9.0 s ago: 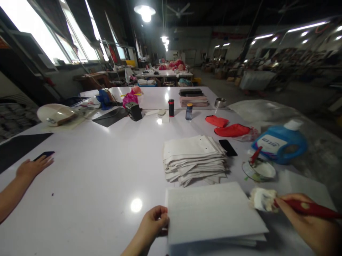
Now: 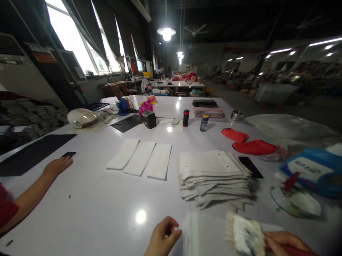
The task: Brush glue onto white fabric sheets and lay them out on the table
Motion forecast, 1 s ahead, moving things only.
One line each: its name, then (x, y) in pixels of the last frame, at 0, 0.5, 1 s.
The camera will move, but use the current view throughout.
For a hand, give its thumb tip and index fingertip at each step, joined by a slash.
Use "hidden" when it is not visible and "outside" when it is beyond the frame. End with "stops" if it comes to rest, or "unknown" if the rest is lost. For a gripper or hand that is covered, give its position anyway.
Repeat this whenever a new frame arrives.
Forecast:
left hand: (178, 229)/(175, 228) outside/(197, 250) (197, 255)/(195, 252)

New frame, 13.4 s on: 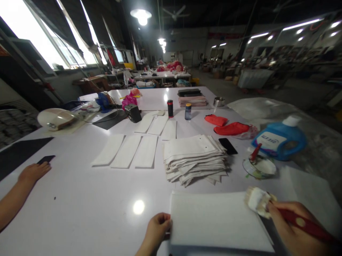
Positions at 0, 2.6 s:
red-handled glue brush: (281, 214) (221, 212)
left hand: (175, 220)/(170, 222) (175, 223)/(173, 213)
right hand: (266, 206)/(270, 209) (216, 208)/(218, 210)

